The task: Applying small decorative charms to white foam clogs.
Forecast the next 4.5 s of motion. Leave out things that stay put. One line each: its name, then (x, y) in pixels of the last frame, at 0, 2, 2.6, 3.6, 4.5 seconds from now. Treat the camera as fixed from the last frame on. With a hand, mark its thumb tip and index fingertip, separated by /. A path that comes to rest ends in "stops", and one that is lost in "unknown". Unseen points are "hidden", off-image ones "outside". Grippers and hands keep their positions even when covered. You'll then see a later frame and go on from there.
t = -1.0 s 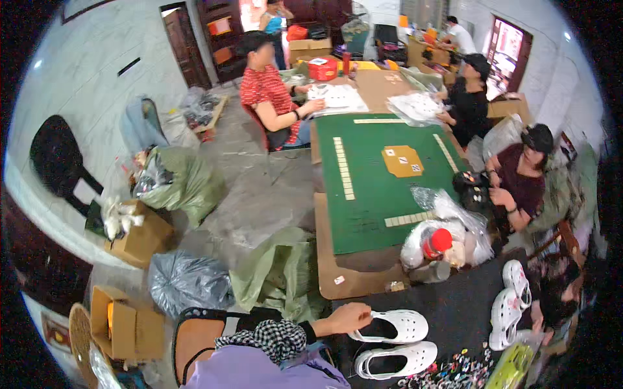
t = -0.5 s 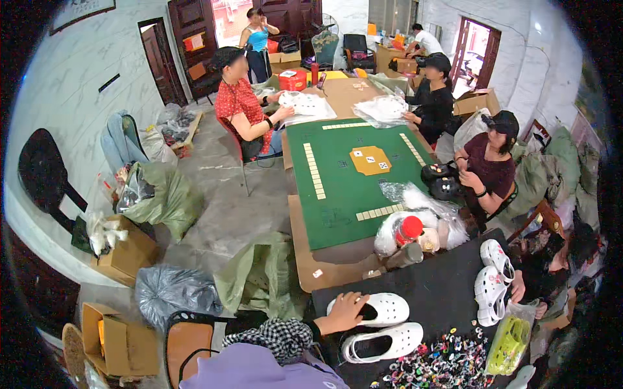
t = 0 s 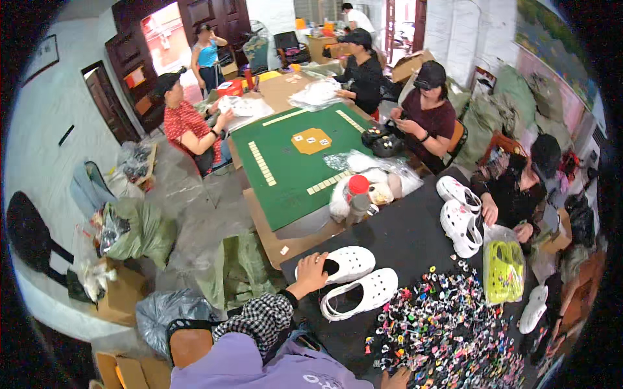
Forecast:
left hand: (325, 274)/(326, 253) (347, 300)/(361, 281) (346, 293)/(359, 277) (375, 331)/(387, 315) (375, 331)/(383, 326)
right hand: (384, 374)/(405, 368) (382, 371)/(394, 365) (388, 372)/(400, 368) (393, 363)/(411, 356) (388, 358)/(402, 353)

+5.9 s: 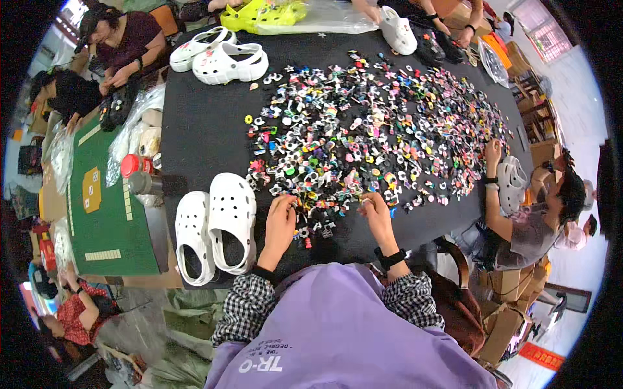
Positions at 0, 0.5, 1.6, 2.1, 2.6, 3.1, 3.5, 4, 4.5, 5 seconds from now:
left hand: (293, 209)/(293, 198) (292, 216)/(293, 206) (291, 237)/(289, 231) (289, 232)/(291, 228) (290, 233)/(292, 228) (291, 233)/(294, 228) (292, 233)/(294, 228) (311, 234)/(313, 224) (293, 225)/(288, 206) (294, 226)/(290, 206)
right hand: (366, 200)/(363, 197) (348, 205)/(347, 199) (338, 220)/(346, 216) (330, 207)/(329, 201) (311, 202)/(311, 195) (323, 209)/(320, 203) (327, 212)/(324, 207) (334, 188)/(340, 172) (309, 213)/(306, 203) (296, 188)/(291, 178)

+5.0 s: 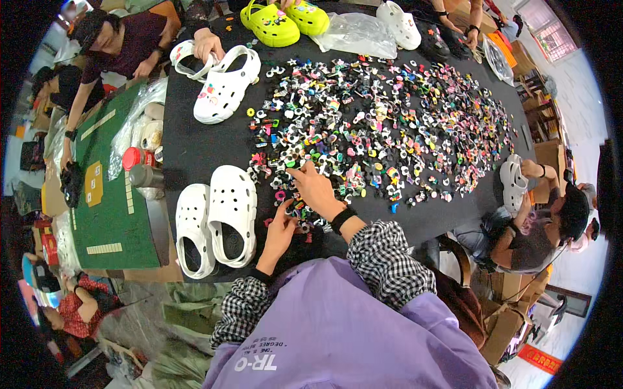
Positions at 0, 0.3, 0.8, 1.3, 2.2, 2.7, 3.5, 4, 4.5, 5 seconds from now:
small light blue charm: hidden hidden hidden hidden hidden hidden (288, 194) (296, 201) (309, 209) (330, 214)
left hand: (294, 220)/(291, 200) (294, 220)/(290, 202) (292, 217)/(292, 206) (290, 218)/(291, 208) (287, 192)/(281, 187) (283, 191)/(282, 189) (282, 194)/(285, 196) (289, 201)/(292, 203) (300, 207)/(304, 210) (289, 211)/(293, 197)
right hand: (296, 182)/(292, 172) (295, 193)/(296, 188) (291, 198)/(291, 190) (298, 186)/(302, 189) (317, 200)/(321, 198) (341, 185)/(324, 186) (324, 205)/(314, 196) (324, 200)/(313, 197) (311, 211)/(309, 202) (329, 215)/(326, 213)

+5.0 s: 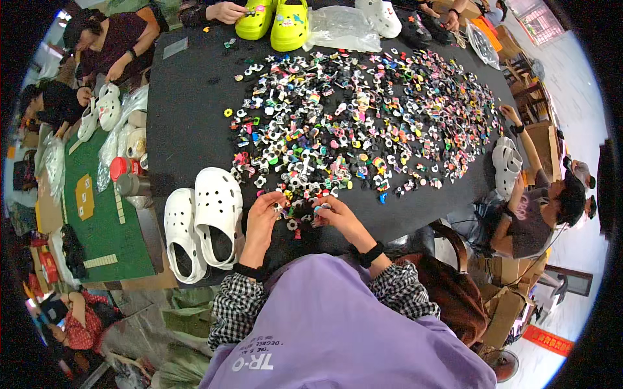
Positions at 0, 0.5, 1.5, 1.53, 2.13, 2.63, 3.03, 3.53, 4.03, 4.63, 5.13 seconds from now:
left hand: (276, 209)/(280, 194) (271, 198)/(278, 194) (276, 207)/(280, 196) (276, 207)/(280, 196) (275, 207)/(279, 195) (276, 207)/(280, 198) (285, 199)/(286, 186) (299, 210)/(304, 194) (281, 213)/(278, 189) (279, 211)/(271, 187) (281, 210)/(280, 194)
right hand: (317, 210)/(314, 208) (339, 197)/(339, 197) (335, 164)/(342, 157) (333, 165)/(341, 157) (297, 198)/(296, 183) (315, 152)/(324, 143) (314, 173)/(318, 168) (323, 174)/(318, 174) (320, 185)/(317, 182) (322, 171)/(314, 159) (293, 174)/(290, 164)

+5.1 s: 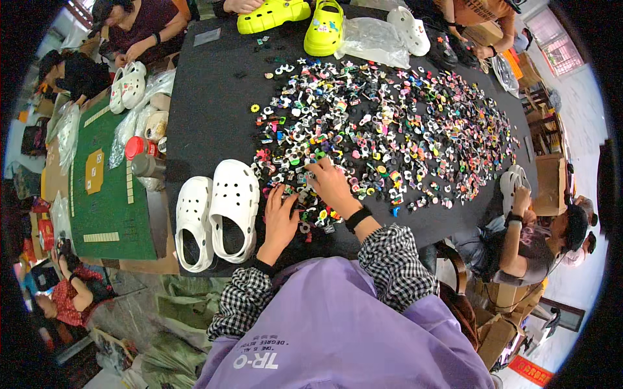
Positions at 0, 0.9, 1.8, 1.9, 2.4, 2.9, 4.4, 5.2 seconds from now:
left hand: (295, 211)/(296, 195) (297, 210)/(298, 197) (300, 206)/(303, 197) (302, 209)/(303, 202) (280, 206)/(281, 201) (278, 209)/(277, 196) (284, 198)/(283, 197) (289, 204)/(286, 202)
right hand: (311, 177)/(309, 167) (321, 175)/(318, 170) (317, 179)/(322, 175) (317, 178)/(322, 175) (321, 179)/(325, 177) (321, 184)/(319, 177) (313, 197)/(311, 191) (329, 201)/(329, 195)

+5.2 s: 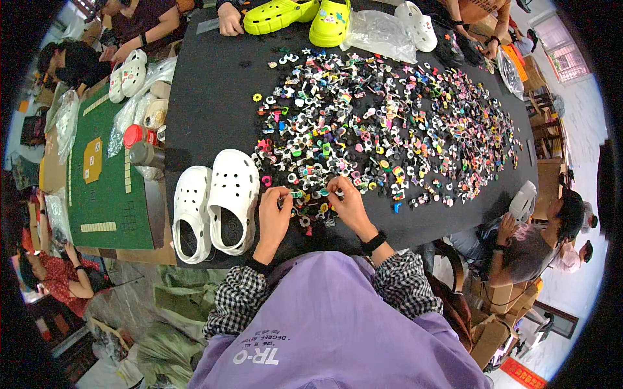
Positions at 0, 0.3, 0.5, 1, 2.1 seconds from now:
small teal charm: hidden (333, 213) (334, 230) (342, 226) (341, 225)
small green and white charm: hidden (306, 216) (306, 229) (294, 235) (292, 234)
left hand: (289, 196)/(287, 193) (301, 215)/(299, 212) (301, 227)/(299, 225) (290, 232)/(286, 230) (301, 178)/(301, 165)
right hand: (330, 194)/(331, 189) (341, 213)/(338, 208) (342, 229)/(339, 225) (344, 225)/(344, 220) (361, 209)/(355, 204)

